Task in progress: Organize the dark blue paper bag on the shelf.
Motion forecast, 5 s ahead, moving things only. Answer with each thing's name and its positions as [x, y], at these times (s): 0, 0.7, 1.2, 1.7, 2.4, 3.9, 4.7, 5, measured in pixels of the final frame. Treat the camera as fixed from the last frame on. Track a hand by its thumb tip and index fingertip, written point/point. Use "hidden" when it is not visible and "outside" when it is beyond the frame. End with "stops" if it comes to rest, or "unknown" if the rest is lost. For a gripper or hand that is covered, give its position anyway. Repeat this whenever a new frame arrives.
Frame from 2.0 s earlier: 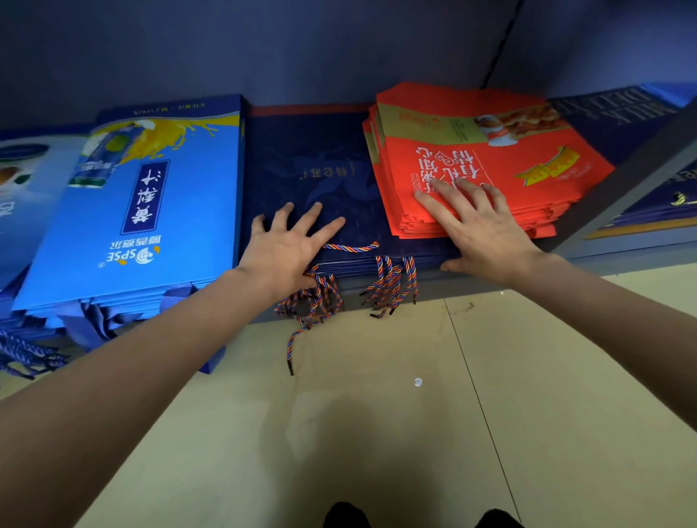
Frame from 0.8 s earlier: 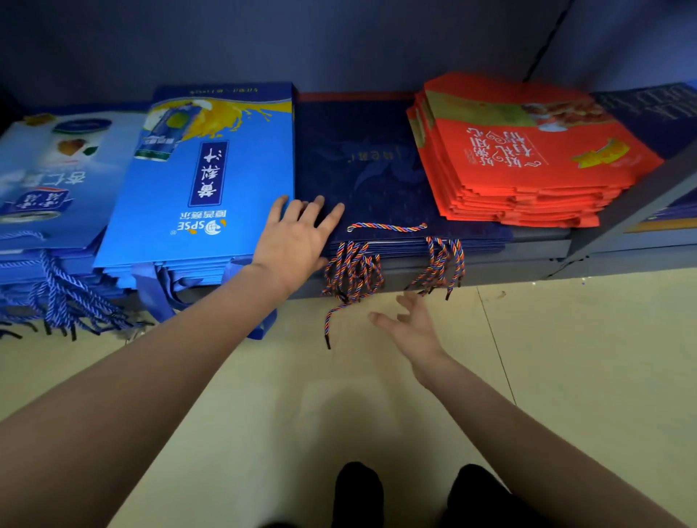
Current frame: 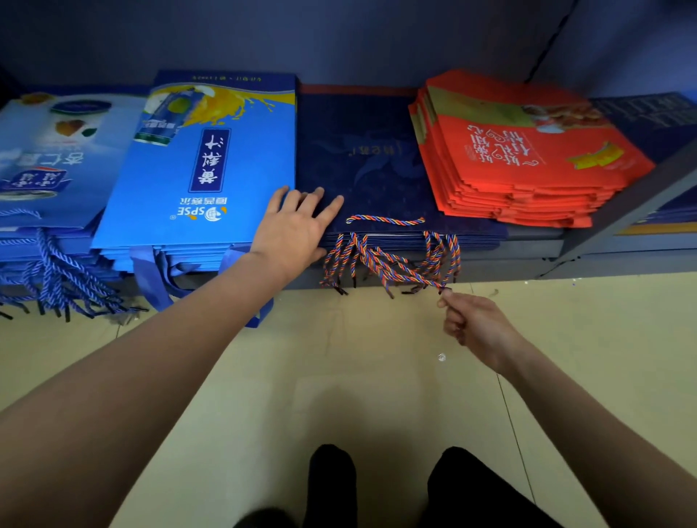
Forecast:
left hand: [329, 243]/[342, 185] [335, 241]/[343, 182] [336, 234]/[341, 186] [378, 252]/[356, 192] [352, 252]/[356, 187] [402, 224]/[411, 174] [331, 246]/[363, 181] [357, 251]/[361, 182]
right hand: [442, 292]/[439, 307] [418, 285]/[417, 276] [348, 277]/[357, 296] [386, 286]/[397, 271] [454, 286]/[452, 284] [458, 232]/[471, 236] [349, 270]/[357, 268] [360, 274]/[369, 272]

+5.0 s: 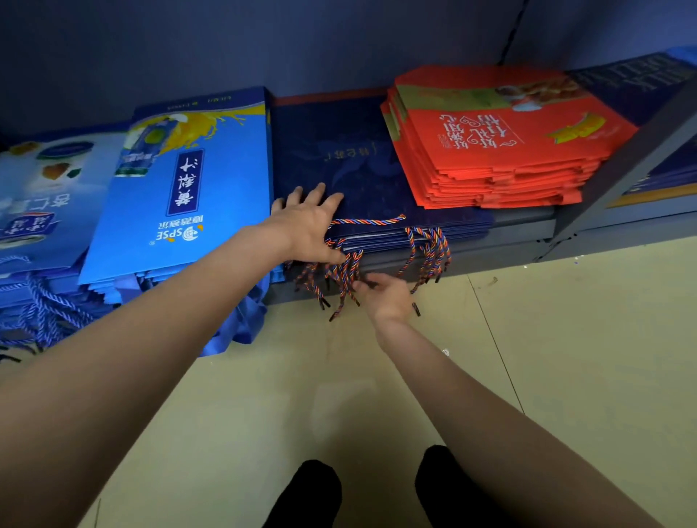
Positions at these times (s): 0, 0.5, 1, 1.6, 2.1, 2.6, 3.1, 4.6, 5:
stack of dark blue paper bags with striped rope handles: [353, 171] [351, 172] [353, 171] [350, 173] [352, 173] [351, 170] [354, 145] [355, 168] [359, 158]
left hand: [341, 257]/[339, 187] [344, 250]/[336, 187] [323, 260]/[350, 183] [326, 262]/[345, 187] [338, 263]/[346, 190] [363, 240]/[365, 182] [356, 188]/[361, 160] [356, 239]/[365, 197] [401, 204]/[394, 171]
right hand: [351, 278]/[361, 275] [413, 261]/[401, 257] [365, 303]/[369, 294] [384, 298]/[383, 302] [423, 279]/[424, 282] [442, 243]/[433, 244] [395, 288]/[392, 286] [579, 235]/[580, 235] [442, 265]/[440, 262]

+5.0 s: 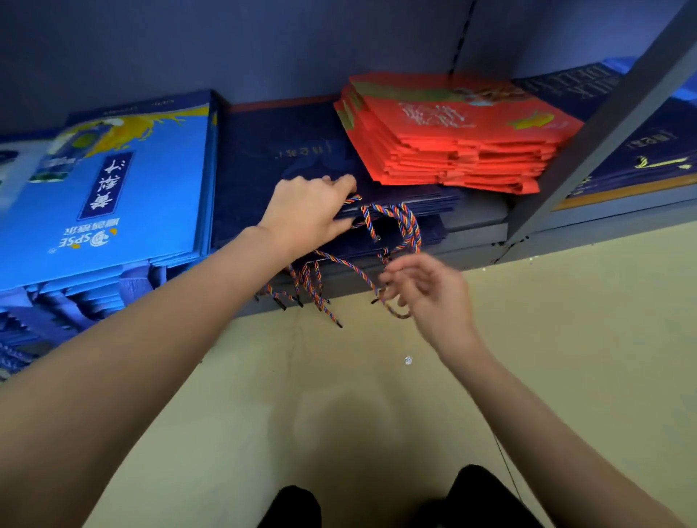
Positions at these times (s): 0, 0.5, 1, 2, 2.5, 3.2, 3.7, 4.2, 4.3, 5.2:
left hand: [353, 213]/[345, 179] [349, 196]/[345, 165] [348, 216]/[345, 182] [339, 235]/[373, 232] [341, 233]/[372, 230] [346, 255]/[362, 232] [326, 236]/[369, 229] [326, 240]/[362, 236] [337, 247]/[353, 235] [337, 228]/[361, 226]
right hand: [394, 274]/[390, 272] [406, 234]/[402, 240] [392, 248]/[395, 254] [388, 245]/[391, 250] [398, 255]/[398, 258] [387, 248]/[388, 246] [381, 239]/[378, 244] [396, 245]/[393, 239] [396, 245]/[394, 239] [396, 254]/[388, 252]

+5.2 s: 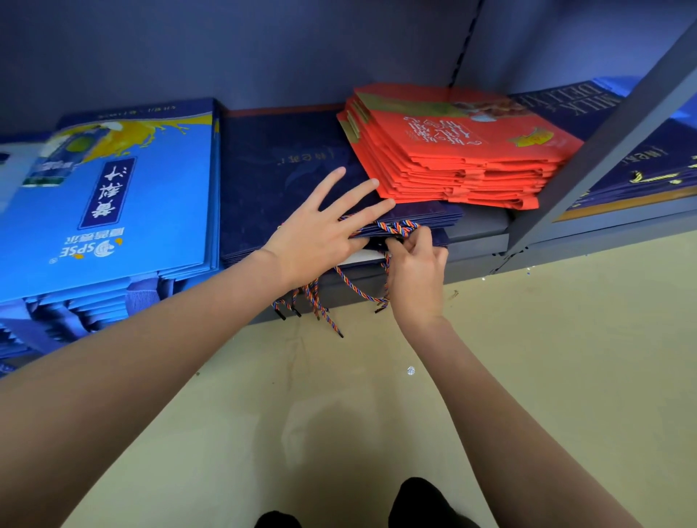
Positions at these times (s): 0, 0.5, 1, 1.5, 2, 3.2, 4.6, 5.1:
left hand: [342, 237]/[366, 235] [338, 238]/[363, 235] [348, 246]/[353, 245] [354, 237]/[380, 228] [350, 250]/[371, 242] [350, 263]/[375, 250] [315, 324]/[336, 293] [286, 314]/[279, 266]
right hand: [402, 264]/[394, 262] [408, 260]/[396, 255] [403, 251]/[394, 246] [404, 231]/[402, 239] [405, 253]/[395, 248] [403, 303]/[389, 263] [373, 321]/[382, 311] [378, 270]/[407, 261]

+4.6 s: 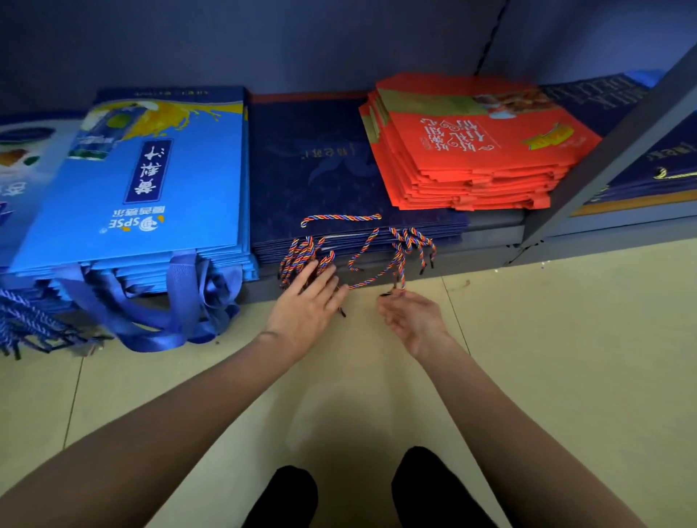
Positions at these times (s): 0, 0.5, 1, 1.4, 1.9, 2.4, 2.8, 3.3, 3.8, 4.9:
stack of dark blue paper bags with striped rope handles: [330, 171] [331, 171] [330, 172] [332, 172] [329, 163] [328, 170] [328, 167] [340, 137] [333, 142] [333, 148]
left hand: [329, 302]/[350, 275] [302, 289]/[298, 244] [312, 246]/[310, 213] [320, 253]/[323, 196] [315, 227]/[315, 194] [311, 253]/[318, 204] [328, 242]/[326, 207] [320, 179]/[326, 146] [321, 189]/[327, 156] [321, 186]/[328, 159]
right hand: [384, 303]/[393, 294] [392, 254]/[420, 247] [432, 277]/[433, 276] [353, 291]/[353, 289] [401, 225]/[402, 228] [415, 195]/[417, 196] [424, 195]/[428, 197] [329, 230]/[335, 215] [335, 232]/[325, 251] [351, 231]/[352, 226]

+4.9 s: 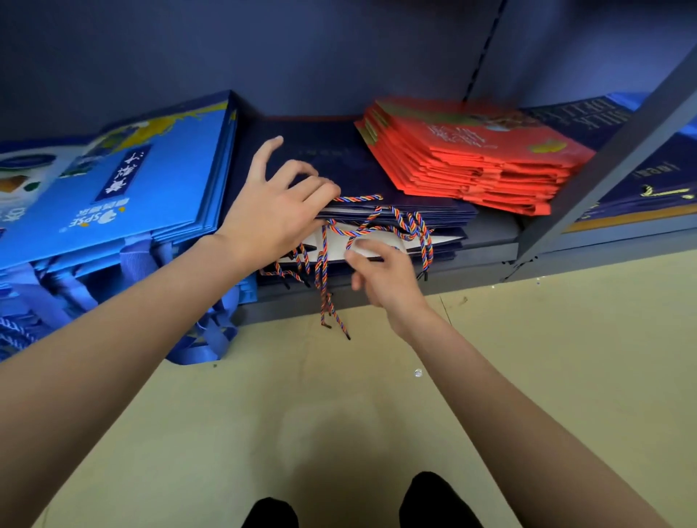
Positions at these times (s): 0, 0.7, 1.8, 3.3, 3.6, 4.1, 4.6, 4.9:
stack of dark blue paper bags with striped rope handles: [330, 172] [327, 176] [325, 179] [331, 191] stops
left hand: [319, 208]/[326, 182] [319, 221]/[330, 198] [322, 233]/[332, 203] [316, 276]/[353, 228] [360, 278]/[392, 217] [370, 249]/[397, 218] [388, 260]/[386, 208] [375, 267]/[382, 208]
right hand: [349, 251]/[349, 245] [428, 275]/[423, 295] [393, 231]/[391, 243] [414, 236]/[421, 229] [408, 265]/[409, 259] [415, 259]/[409, 254] [435, 269]/[433, 267] [444, 280]/[441, 283]

